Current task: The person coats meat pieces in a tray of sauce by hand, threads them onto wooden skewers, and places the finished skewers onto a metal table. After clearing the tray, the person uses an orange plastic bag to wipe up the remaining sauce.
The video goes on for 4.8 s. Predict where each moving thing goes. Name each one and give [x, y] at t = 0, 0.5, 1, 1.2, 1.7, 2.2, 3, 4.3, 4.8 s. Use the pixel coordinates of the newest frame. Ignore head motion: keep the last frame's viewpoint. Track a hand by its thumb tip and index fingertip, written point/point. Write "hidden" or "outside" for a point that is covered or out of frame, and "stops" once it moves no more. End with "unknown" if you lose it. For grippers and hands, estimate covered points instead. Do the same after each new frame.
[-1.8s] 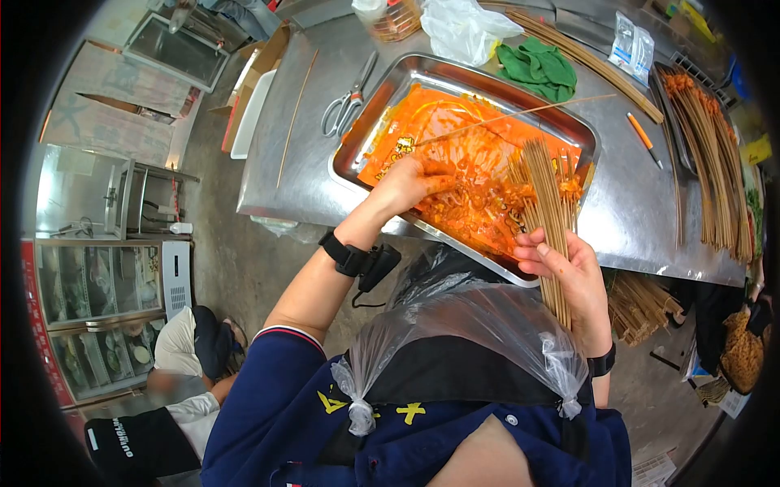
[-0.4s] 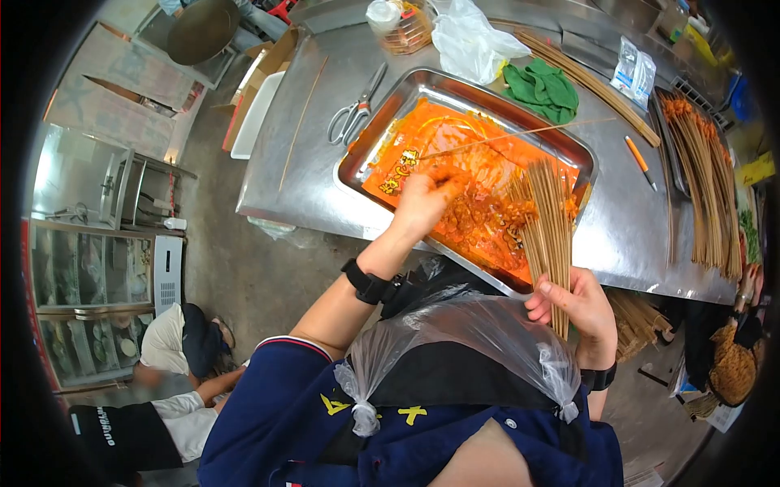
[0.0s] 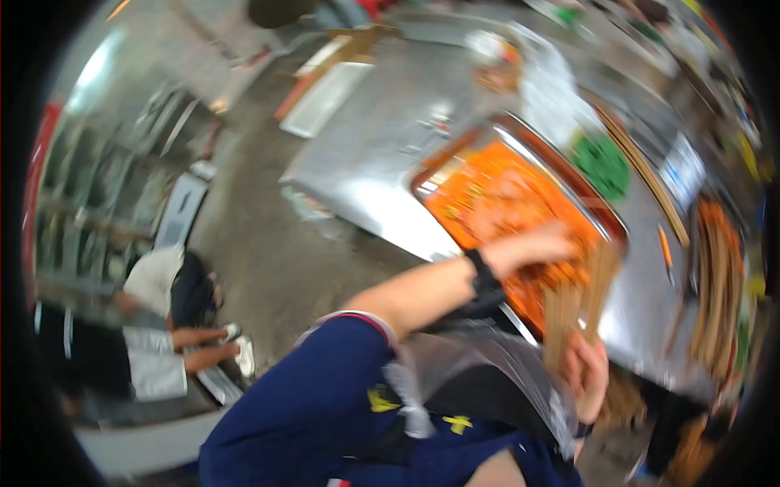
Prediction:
bundle of bare wooden skewers: [597, 298] [611, 298] [625, 263] [597, 250] [554, 267] [708, 299] [645, 212] stops
bundle of sauced meat skewers: [562, 317] [556, 316] [550, 300] [555, 302] [541, 320] [551, 326] [539, 294] [649, 233] [711, 307]
single wooden skewer: [585, 201] [588, 201] [591, 202] [627, 209] [604, 206] [597, 210] [577, 203] hidden hidden
left hand: [575, 254]/[581, 249] [577, 252]/[581, 252] [563, 219]/[567, 231] [565, 216]/[569, 222] [555, 234]/[559, 238] [523, 210]/[527, 206] [488, 197]/[491, 191] [473, 188]/[483, 180] [502, 216]/[494, 210]
right hand: [584, 339]/[575, 336] [590, 342]/[584, 336] [642, 260]/[627, 264] [627, 260]/[610, 263] [587, 308]/[574, 317] [669, 316]/[666, 312] [652, 295]/[666, 277] [645, 225]/[646, 237] [689, 368]/[695, 354]

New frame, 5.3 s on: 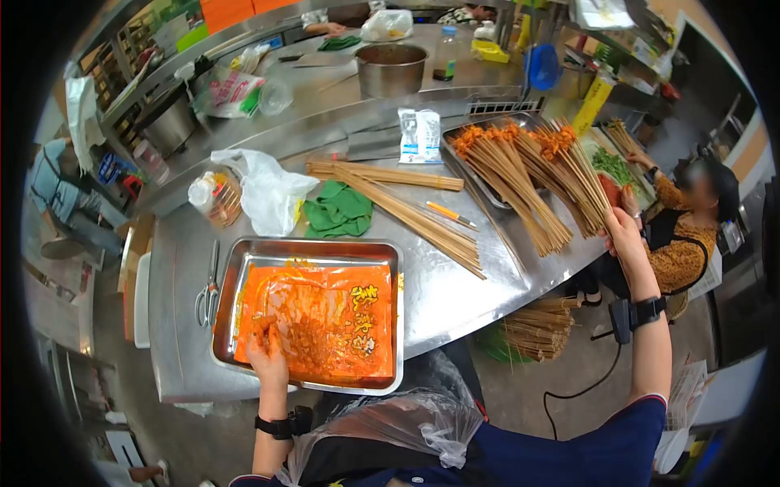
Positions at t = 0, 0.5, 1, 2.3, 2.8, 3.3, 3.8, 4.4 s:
bundle of sauced meat skewers: [585, 185] [531, 158] [538, 170] stops
left hand: [272, 329]/[272, 321] [268, 327]/[266, 318] [320, 371]/[324, 355] [260, 355]/[265, 347] [294, 349]/[306, 340] [297, 364]/[310, 352] [289, 348]/[291, 335] [319, 355]/[324, 345]
right hand: [605, 210]/[600, 215] [539, 175]/[541, 161] [468, 306]/[465, 302] [390, 370]/[393, 364] [410, 326]/[411, 320] stops

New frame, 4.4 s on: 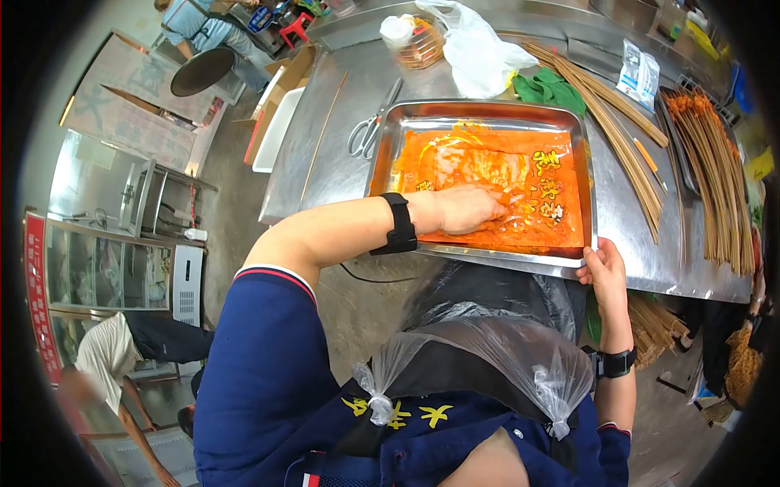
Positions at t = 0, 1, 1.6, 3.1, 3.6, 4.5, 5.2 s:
orange plastic bag: [490, 185] [485, 188] [484, 189] [520, 166] [493, 165] [508, 168] [514, 176]
left hand: [487, 227]/[495, 219] [437, 195]/[439, 187] [424, 191]/[419, 188] [484, 164]/[473, 152] [470, 183]/[458, 173] [561, 209]/[561, 206] [463, 153]/[467, 157]
right hand: [588, 247]/[587, 242] [586, 249]/[586, 245] [589, 249]/[592, 246] [573, 265]/[573, 257] stops

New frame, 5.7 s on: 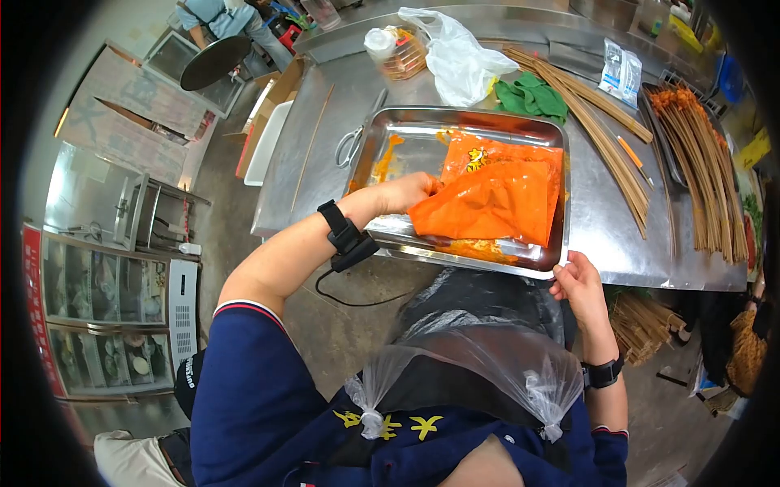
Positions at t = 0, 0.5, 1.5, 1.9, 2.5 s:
left hand: [447, 214]/[454, 209] [459, 255]/[459, 254] [452, 200]/[463, 193] [423, 175]/[433, 166] [480, 206]/[481, 202]

